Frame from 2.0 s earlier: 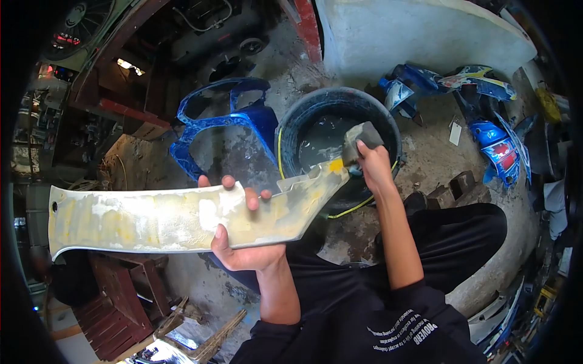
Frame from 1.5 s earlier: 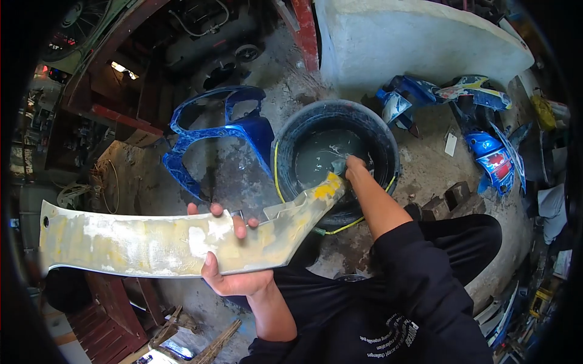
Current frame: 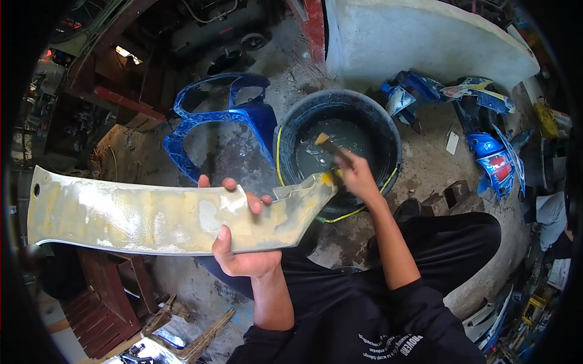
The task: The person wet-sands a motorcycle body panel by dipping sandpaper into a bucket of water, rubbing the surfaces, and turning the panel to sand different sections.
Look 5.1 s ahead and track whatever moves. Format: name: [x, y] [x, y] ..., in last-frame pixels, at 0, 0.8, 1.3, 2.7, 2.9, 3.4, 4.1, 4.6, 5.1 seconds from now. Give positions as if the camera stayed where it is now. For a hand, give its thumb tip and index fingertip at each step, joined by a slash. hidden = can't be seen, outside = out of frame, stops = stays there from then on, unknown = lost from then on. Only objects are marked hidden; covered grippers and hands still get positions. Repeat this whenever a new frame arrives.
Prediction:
long beige and grey motorcycle panel: [178, 219] [183, 215] [184, 214] [190, 219] [191, 227] [202, 232] [204, 224] [198, 232] [196, 224]
yellow-brown sandpaper: [332, 151] [312, 206] [341, 170] [318, 225] [329, 202] [328, 195] [339, 196] [329, 219] [323, 225]
left hand: [217, 235]/[205, 178] [224, 228]/[211, 175] [227, 227]/[213, 171] [234, 235]/[220, 174] [236, 238]/[216, 177] [261, 232]/[225, 176] [268, 223]/[235, 171] [260, 228]/[230, 174] [261, 226]/[234, 171]
right hand: [336, 159]/[332, 150] [321, 226]/[299, 207] [346, 179]/[334, 155] [318, 246]/[307, 234] [328, 221]/[321, 202] [318, 224]/[312, 201] [331, 224]/[323, 200] [323, 241]/[310, 223] [316, 244]/[308, 231]

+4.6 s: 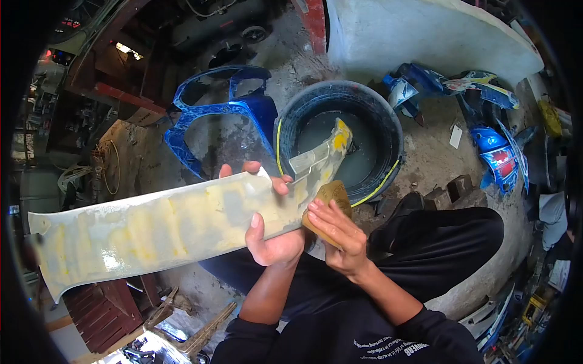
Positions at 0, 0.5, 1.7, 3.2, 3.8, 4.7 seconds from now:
long beige and grey motorcycle panel: [193, 223] [191, 215] [192, 212] [192, 208] stops
yellow-brown sandpaper: [328, 211] [321, 217] [322, 214] [325, 208] [320, 224] [337, 183]
right hand: [322, 233]/[307, 215] [314, 236]/[306, 223] [312, 231]/[313, 216] [318, 223]/[317, 209] [314, 239]/[309, 227] [328, 202]/[328, 186]

